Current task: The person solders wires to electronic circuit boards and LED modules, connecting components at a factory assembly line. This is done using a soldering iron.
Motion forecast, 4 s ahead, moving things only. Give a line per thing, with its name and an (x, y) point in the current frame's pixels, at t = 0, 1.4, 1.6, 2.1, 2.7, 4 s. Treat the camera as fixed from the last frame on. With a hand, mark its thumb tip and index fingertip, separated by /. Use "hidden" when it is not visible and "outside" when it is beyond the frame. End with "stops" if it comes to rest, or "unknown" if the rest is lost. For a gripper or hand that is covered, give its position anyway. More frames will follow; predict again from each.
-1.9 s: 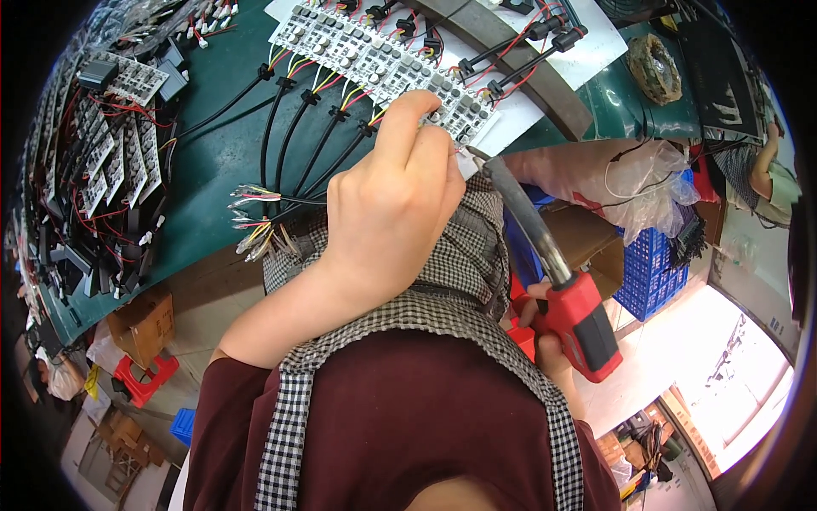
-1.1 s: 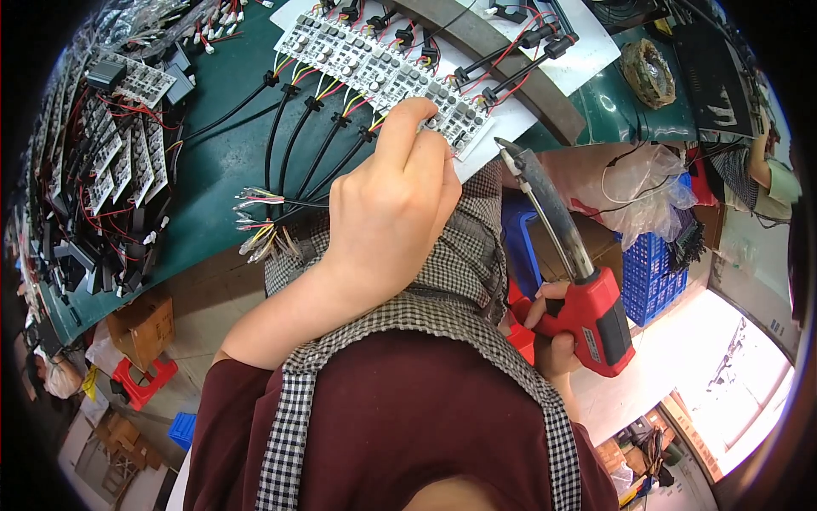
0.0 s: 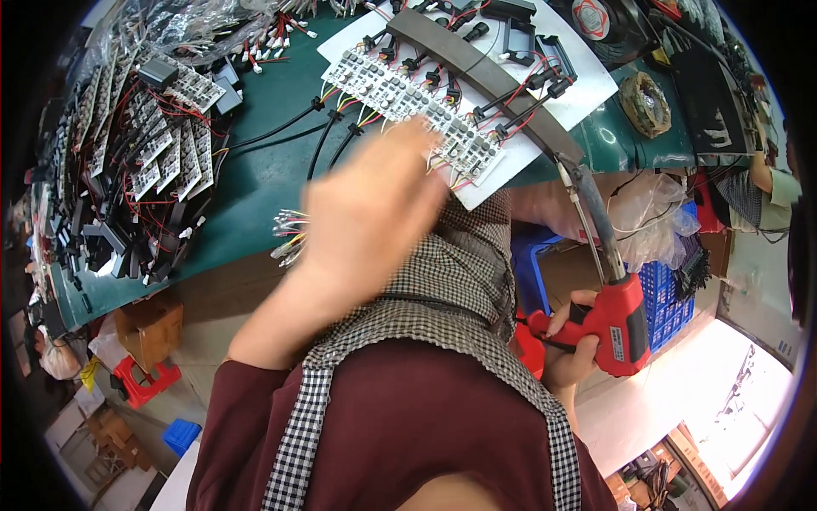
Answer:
red soldering gun: (617, 304) (657, 181) (634, 183) (601, 161) (645, 236) (612, 206)
white circuit board strip with long black cables: (411, 111) (411, 111) (411, 111) (415, 116) (405, 112) outside
dark flat metal bar: (492, 80) (492, 80) (494, 88) (491, 88) (547, 154) (527, 129)
left hand: (421, 163)/(413, 133) (368, 50)/(368, 14) (406, 50)/(419, 10) (367, 69)/(332, 37) (365, 64)/(362, 53) unknown
right hand: (595, 342)/(588, 291) (641, 201)/(630, 165) (558, 179)/(621, 155) (541, 167)/(628, 150) (593, 232)/(640, 220) (558, 211)/(630, 206)

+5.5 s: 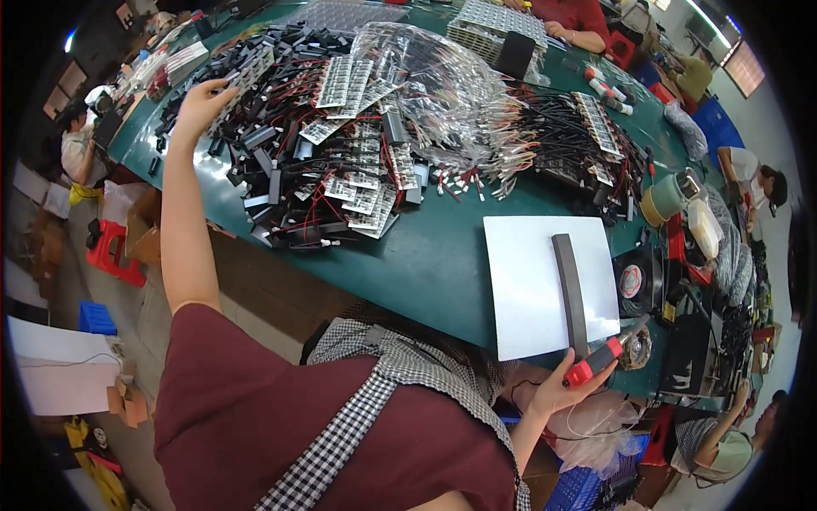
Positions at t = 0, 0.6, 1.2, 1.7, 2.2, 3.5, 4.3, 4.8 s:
red soldering gun: (603, 358) (599, 356) (601, 356) (601, 357) (602, 362) (597, 366) (593, 415) (588, 417)
dark flat metal bar: (571, 294) (568, 292) (573, 295) (573, 293) (574, 298) (570, 311) stops
white circuit board strip with red wires and black housings: (248, 77) (245, 80) (234, 20) (245, 35) (179, 6) (502, 300) stops
left hand: (233, 92)/(228, 85) (212, 116)/(207, 110) (229, 39)/(231, 25) (224, 52)/(232, 38) (175, 10)/(169, 0) (498, 326)/(522, 314) (445, 209)/(454, 197) (445, 166)/(451, 153)
right hand: (577, 353)/(618, 360) (574, 350)/(615, 358) (578, 353)/(616, 360) (578, 353)/(615, 359) (577, 353)/(615, 360) (569, 357)/(613, 365) (570, 397)/(592, 394) (564, 398)/(578, 395)

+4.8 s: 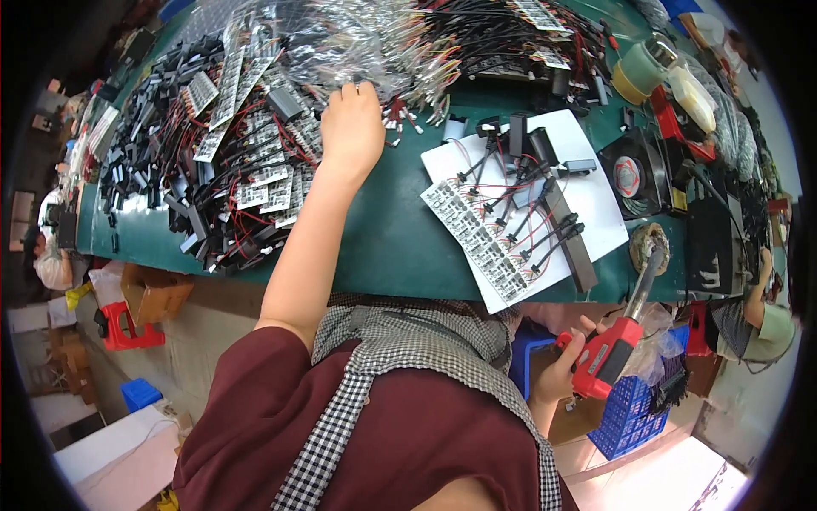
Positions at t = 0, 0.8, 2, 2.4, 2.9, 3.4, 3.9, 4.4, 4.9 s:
red soldering gun: (613, 347) (599, 288) (592, 301) (568, 303) stops
dark flat metal bar: (569, 235) (555, 215) (534, 226) (516, 228) (518, 227) (506, 227) stops
white circuit board strip with red wires and black housings: (477, 239) (469, 225) (492, 248) (490, 244) (487, 239) (482, 243) stops
left hand: (367, 113)/(368, 96) (463, 250)/(481, 209) (497, 285)/(507, 212) (501, 281)/(491, 197) (453, 199)/(455, 155) (439, 238)/(409, 215) (439, 146)/(443, 132) (446, 227)/(453, 202) (449, 238)/(464, 211)
right hand: (581, 331)/(597, 323) (569, 285)/(622, 290) (540, 302)/(608, 290) (514, 307)/(585, 295) (522, 302)/(586, 296) (521, 303)/(587, 289) stops

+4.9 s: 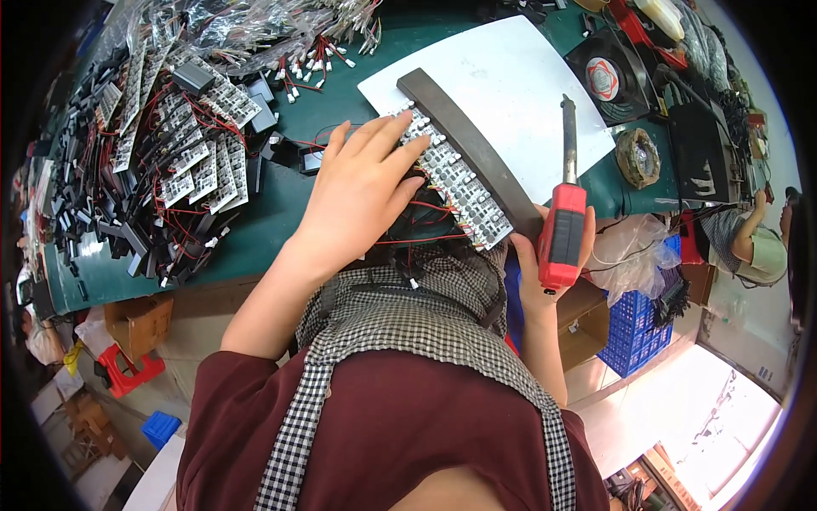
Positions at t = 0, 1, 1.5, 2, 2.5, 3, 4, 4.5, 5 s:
red soldering gun: (563, 221) (541, 244) (527, 232) (538, 242) (531, 238) (547, 229) (531, 231) (540, 232) (532, 235)
dark flat metal bar: (471, 148) (462, 129) stops
left hand: (410, 175)/(421, 140) (387, 154)/(375, 145) (387, 151)/(378, 149) (386, 147)/(375, 151) (387, 147)/(378, 148) (382, 147)/(376, 147) (380, 145)/(382, 135) stops
right hand: (511, 235)/(587, 207) (512, 277)/(507, 244) (498, 267)/(497, 236) (504, 277)/(499, 245) (505, 274)/(503, 237) (514, 266)/(509, 233) (506, 269)/(502, 231) (512, 267)/(508, 233) (508, 266)/(500, 244)

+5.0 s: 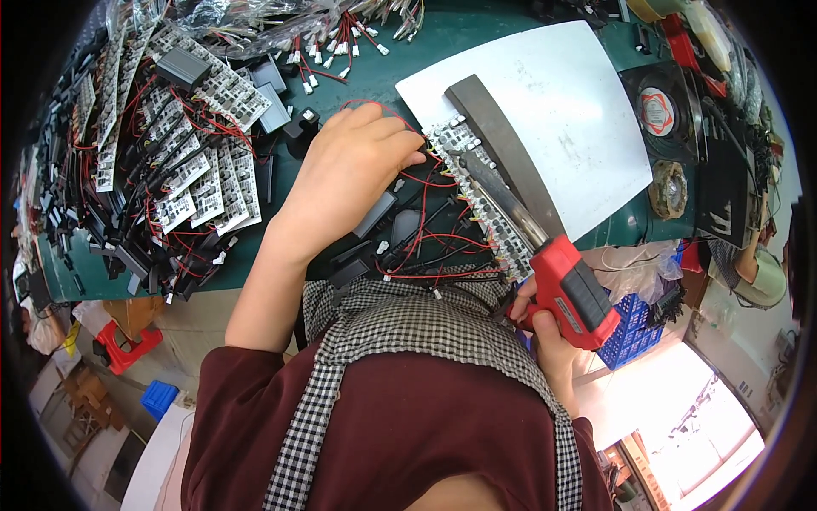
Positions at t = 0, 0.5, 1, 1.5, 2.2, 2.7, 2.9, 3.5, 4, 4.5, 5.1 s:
red soldering gun: (564, 276) (557, 274) (566, 279) (571, 280) (574, 281) (578, 281) (578, 283) (582, 283) (583, 284) (582, 282) (568, 276)
right hand: (539, 311)/(528, 274) (516, 313)/(540, 248) (526, 320)/(549, 251) (548, 320)/(539, 267) (551, 323)/(539, 271) (550, 327)/(543, 274) (550, 327)/(543, 275) (550, 328)/(540, 275) (556, 329)/(542, 274) (550, 324)/(535, 277) (545, 315)/(526, 287)

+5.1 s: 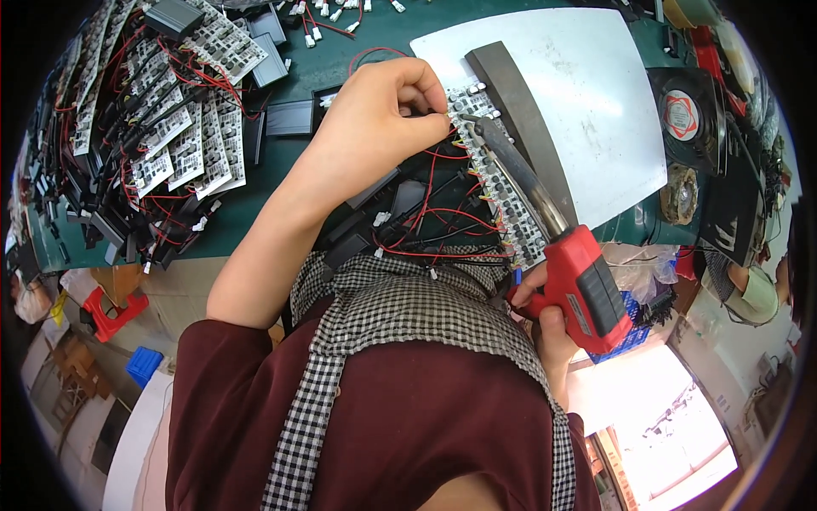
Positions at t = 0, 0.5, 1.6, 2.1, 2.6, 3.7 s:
red soldering gun: (577, 271) (575, 266) (575, 268) (567, 258) (576, 263) (579, 288)
left hand: (445, 121)/(436, 116) (439, 125)/(430, 117) (438, 124)/(427, 113) (438, 122)/(426, 96) (439, 125)/(428, 98) (439, 151)/(423, 134)
right hand: (552, 310)/(530, 276) (553, 304)/(527, 278) (557, 311)/(538, 257) (541, 296)/(527, 267) (553, 305)/(538, 248) (555, 326)/(538, 276)

